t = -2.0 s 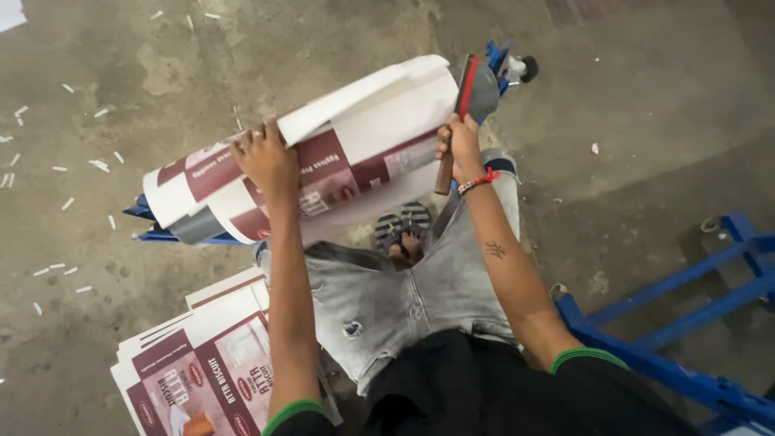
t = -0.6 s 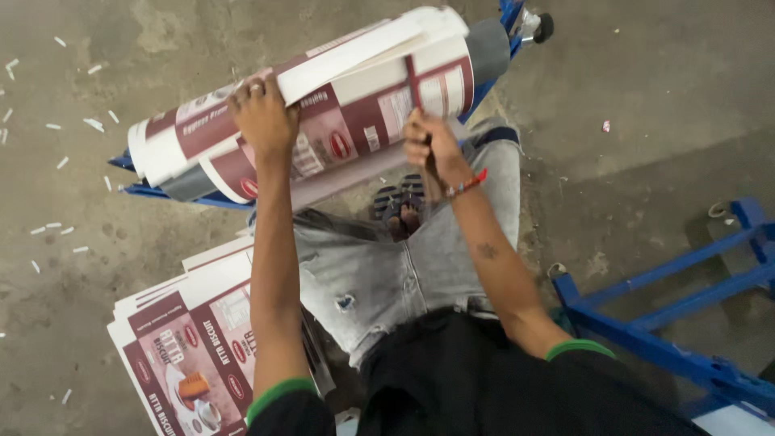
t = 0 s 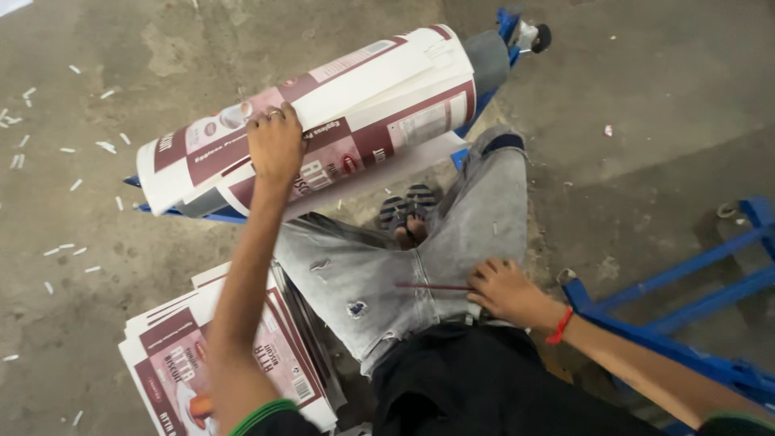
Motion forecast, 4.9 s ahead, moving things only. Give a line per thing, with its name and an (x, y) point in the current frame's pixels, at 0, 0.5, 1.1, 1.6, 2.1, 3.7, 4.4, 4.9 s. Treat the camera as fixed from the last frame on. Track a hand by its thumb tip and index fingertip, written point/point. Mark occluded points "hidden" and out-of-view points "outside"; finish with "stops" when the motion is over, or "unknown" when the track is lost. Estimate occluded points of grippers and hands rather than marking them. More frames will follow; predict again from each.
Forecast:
long red knife with wooden handle: (470, 288) (468, 271) stops
bunch of printed biscuit carton sheets: (303, 97) (297, 118) (321, 150) (374, 153) (325, 146) (258, 159) (366, 170) (340, 151)
left hand: (299, 136)/(282, 104) (296, 147)/(288, 125) (338, 247)/(336, 217) (229, 223)/(226, 221) (248, 263)/(235, 242) (323, 226)/(327, 210) (401, 238)/(406, 230) (310, 212)/(311, 202)
right hand: (471, 300)/(473, 285) (484, 223)/(460, 212) (464, 151)/(460, 130) (494, 181)/(486, 169) (419, 239)/(410, 224) (413, 135)/(359, 107) (338, 144)/(301, 115) (403, 63)/(396, 46)

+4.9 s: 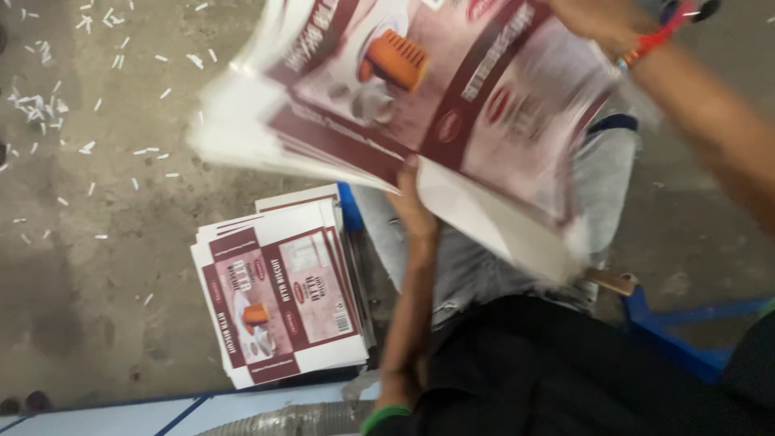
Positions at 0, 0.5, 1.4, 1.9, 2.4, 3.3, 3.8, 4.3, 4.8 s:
long red knife with wooden handle: (605, 280) (605, 280) (605, 280) (605, 280) (605, 280) (605, 280) (605, 280) (605, 280) (476, 230)
bunch of printed biscuit carton sheets: (454, 103) (499, 132) (480, 105) (473, 57) (476, 80) (372, 118) (268, 287) (289, 271) (272, 282)
left hand: (413, 167)/(411, 155) outside (190, 86)/(135, 29) outside (305, 109)/(291, 82) (320, 270)/(317, 271) (312, 344)/(314, 350) (314, 339)/(317, 353) (284, 220)/(273, 223)
right hand: (552, 6)/outside (590, 169)/(592, 151) outside outside (704, 28)/(711, 12) (537, 132)/(560, 111) (272, 272)/(268, 248) (384, 204)/(388, 195) (521, 221)/(522, 205)

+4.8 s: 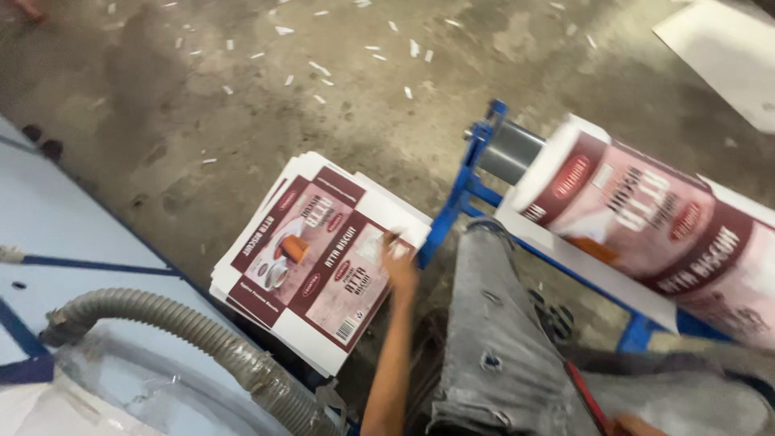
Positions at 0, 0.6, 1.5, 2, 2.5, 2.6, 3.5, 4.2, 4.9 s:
long red knife with wooden handle: (593, 409) (669, 431) (755, 365) outside (741, 356) (740, 347) (688, 337) outside (772, 345)
roll of printed sheets on grey core: (660, 230) (671, 237) (680, 237) (677, 243) (659, 236) (662, 237) (670, 242) (646, 244) (642, 238)
left hand: (410, 244)/(397, 237) (658, 187)/(652, 170) (660, 226)/(658, 209) (684, 265)/(695, 212) (647, 219)/(675, 198) (652, 210)/(679, 189) (655, 246)/(690, 212) (648, 217)/(667, 194) (643, 203)/(669, 185)
right hand: (596, 426)/(605, 413) (675, 435)/(667, 419) (765, 360)/(745, 355) outside (748, 341)/(725, 335) (747, 337)/(723, 326) (722, 312)/(724, 315) outside outside

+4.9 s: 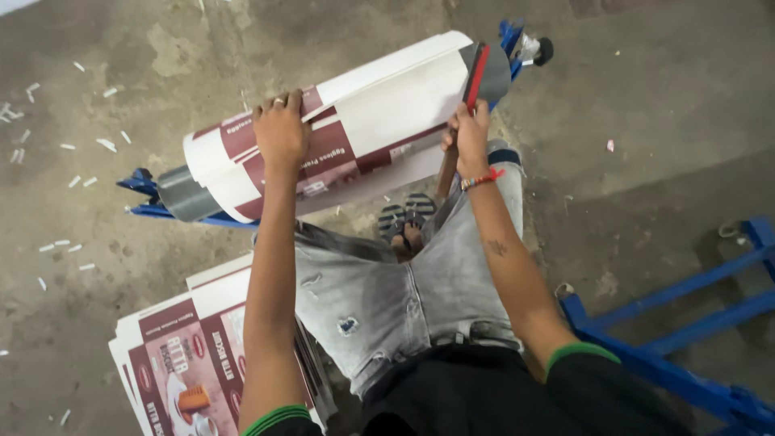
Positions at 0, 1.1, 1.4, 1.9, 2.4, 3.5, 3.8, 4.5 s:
long red knife with wooden handle: (461, 121) (496, 110) (511, 120) (535, 66) (379, 123) (350, 154) (378, 220) (480, 119)
roll of printed sheets on grey core: (337, 133) (340, 119) (343, 121) (343, 118) (349, 111) (354, 123) (357, 113) (347, 121)
left hand: (298, 116)/(297, 88) (322, 129)/(308, 93) (317, 128)/(311, 94) (322, 126)/(312, 89) (324, 127)/(317, 94) (326, 128)/(329, 104) (328, 127)/(325, 94) (323, 93)/(318, 79)
right hand: (460, 104)/(462, 105) (495, 103)/(503, 111) (505, 115)/(511, 118) (504, 93)/(509, 84) (379, 146)/(385, 140) (335, 170)/(335, 162) (373, 227)/(375, 224) (475, 107)/(473, 115)

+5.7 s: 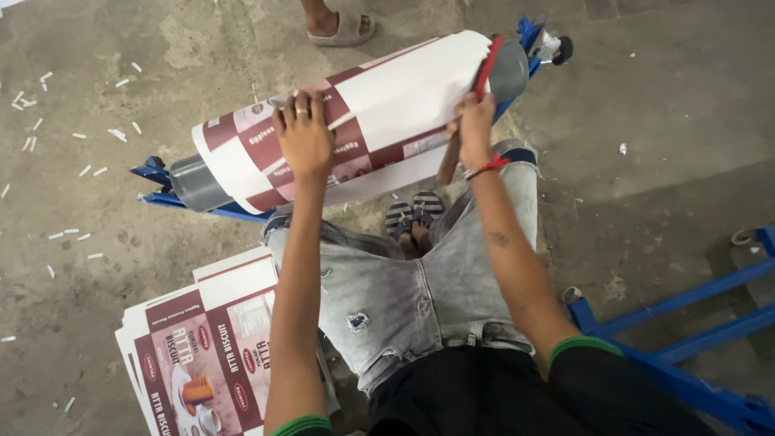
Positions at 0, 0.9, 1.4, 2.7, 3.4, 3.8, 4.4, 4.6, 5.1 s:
long red knife with wooden handle: (469, 109) (505, 105) (516, 142) (465, 139) (519, 66) (507, 137) (263, 214) (286, 193) (473, 156)
left hand: (320, 119)/(313, 90) (333, 137)/(322, 99) (326, 126)/(319, 92) (331, 133)/(318, 93) (322, 121)/(311, 88) (321, 120)/(309, 87) (324, 118)/(320, 111) (323, 118)/(320, 110) (343, 128)/(318, 93)
right hand: (462, 96)/(464, 99) (509, 103)/(509, 102) (515, 151)/(513, 143) (463, 126)/(463, 130) (507, 69)/(512, 67) (504, 143)/(505, 139) (283, 233)/(254, 212) (295, 215)/(276, 195) (465, 161)/(463, 132)

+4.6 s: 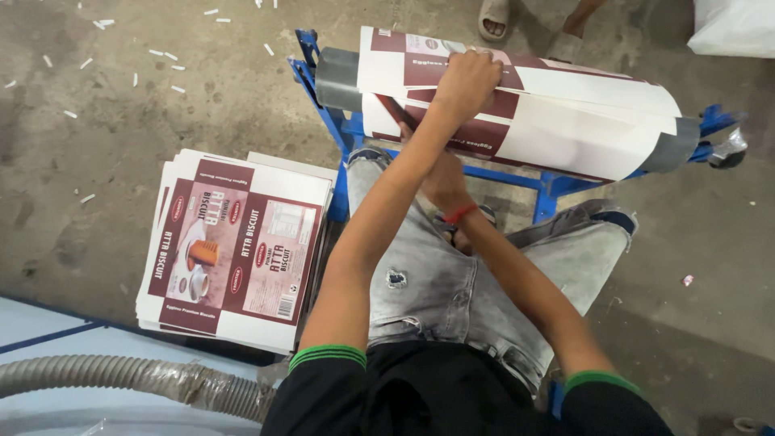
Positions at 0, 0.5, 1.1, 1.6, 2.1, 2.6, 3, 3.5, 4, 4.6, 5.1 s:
long red knife with wooden handle: (418, 133) (617, 193) (643, 154) (558, 149) (592, 164) (626, 150) (519, 174) (648, 151) (524, 182) (642, 157) (578, 159)
roll of printed sheets on grey core: (515, 107) (509, 97) (497, 104) (504, 105) (518, 97) (506, 105) (519, 97) (508, 109) (517, 102) (508, 110) (513, 107)
left hand: (486, 83)/(488, 75) (502, 103)/(501, 59) (489, 77)/(500, 48) (487, 53)/(492, 45) (490, 97)/(508, 60) (488, 64)/(492, 42) (486, 94)/(507, 64) (481, 81)/(491, 49) (469, 104)/(488, 67) (483, 97)/(491, 61) (484, 76)/(491, 47)
right hand: (412, 158)/(408, 130) (603, 193)/(623, 166) (649, 155)/(641, 151) (562, 155)/(545, 147) (603, 145)/(603, 136) (631, 142)/(623, 139) (536, 152)/(528, 153) (650, 148)/(649, 141) (531, 162)/(517, 154) (646, 153)/(642, 147) (585, 147)/(569, 172)

